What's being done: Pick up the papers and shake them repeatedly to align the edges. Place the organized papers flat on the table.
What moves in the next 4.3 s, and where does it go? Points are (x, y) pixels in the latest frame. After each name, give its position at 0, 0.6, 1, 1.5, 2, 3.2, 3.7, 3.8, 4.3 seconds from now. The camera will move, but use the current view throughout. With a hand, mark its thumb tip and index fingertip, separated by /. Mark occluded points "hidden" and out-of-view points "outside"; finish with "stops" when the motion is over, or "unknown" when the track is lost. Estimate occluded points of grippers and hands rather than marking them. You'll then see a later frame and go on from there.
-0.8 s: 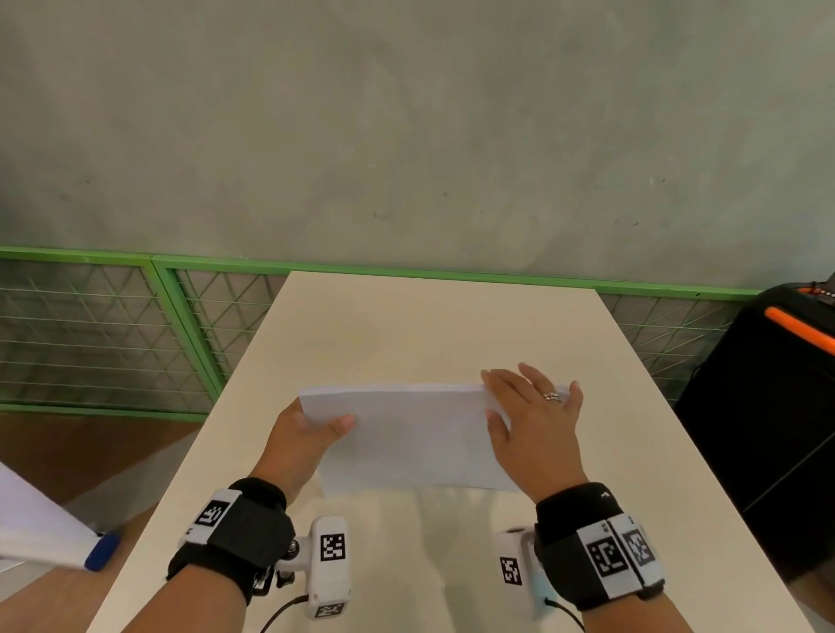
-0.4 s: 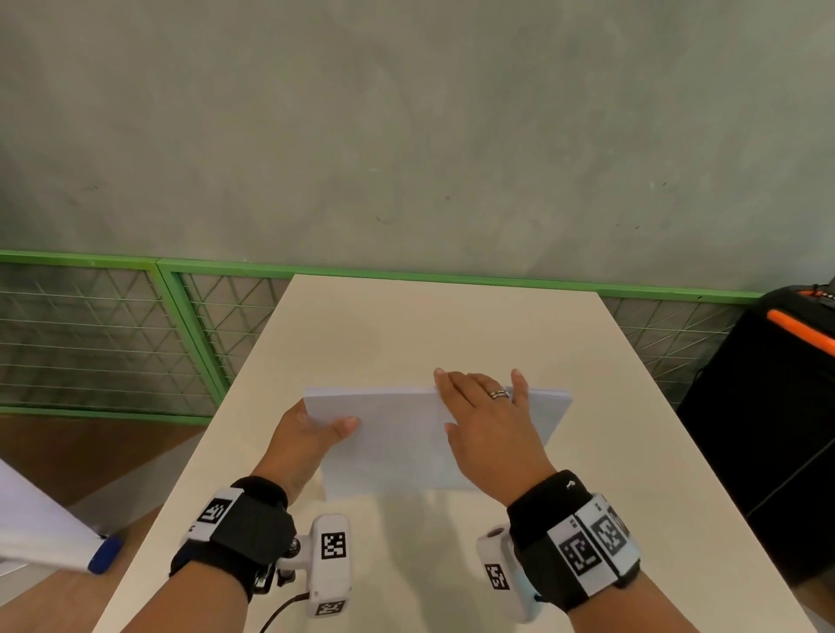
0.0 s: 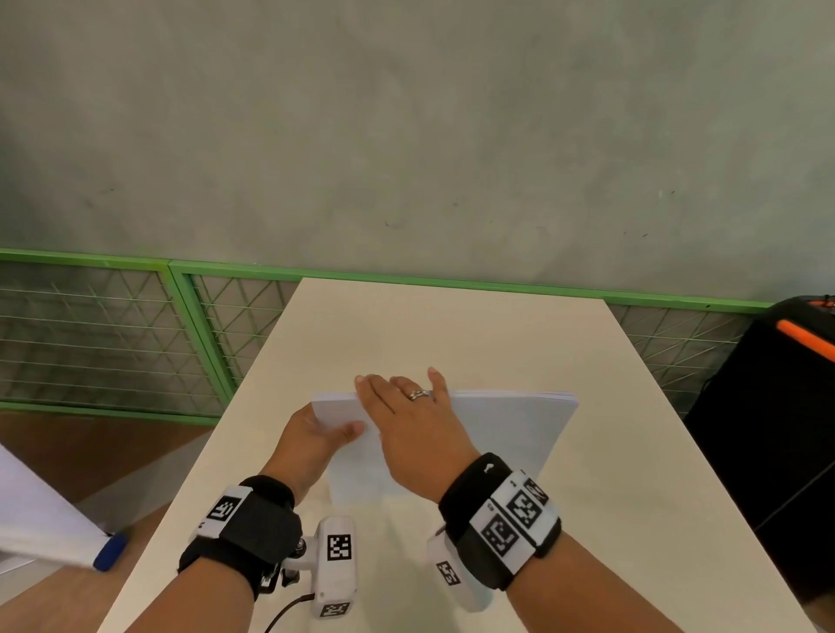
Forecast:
left hand: (364, 422)/(360, 401) (361, 424)/(363, 404) (359, 424)/(362, 405) (361, 435)/(360, 413) (359, 462)/(357, 437) (361, 451)/(353, 423) (362, 454)/(344, 439) (361, 455)/(340, 440) (357, 486)/(356, 439)
right hand: (392, 448)/(369, 385) (443, 428)/(418, 382) (560, 413)/(547, 415) (524, 453)/(522, 433) (524, 482)/(521, 458) (523, 463)/(524, 440) (524, 473)/(523, 460) (524, 472)/(522, 459) (509, 503)/(517, 459)

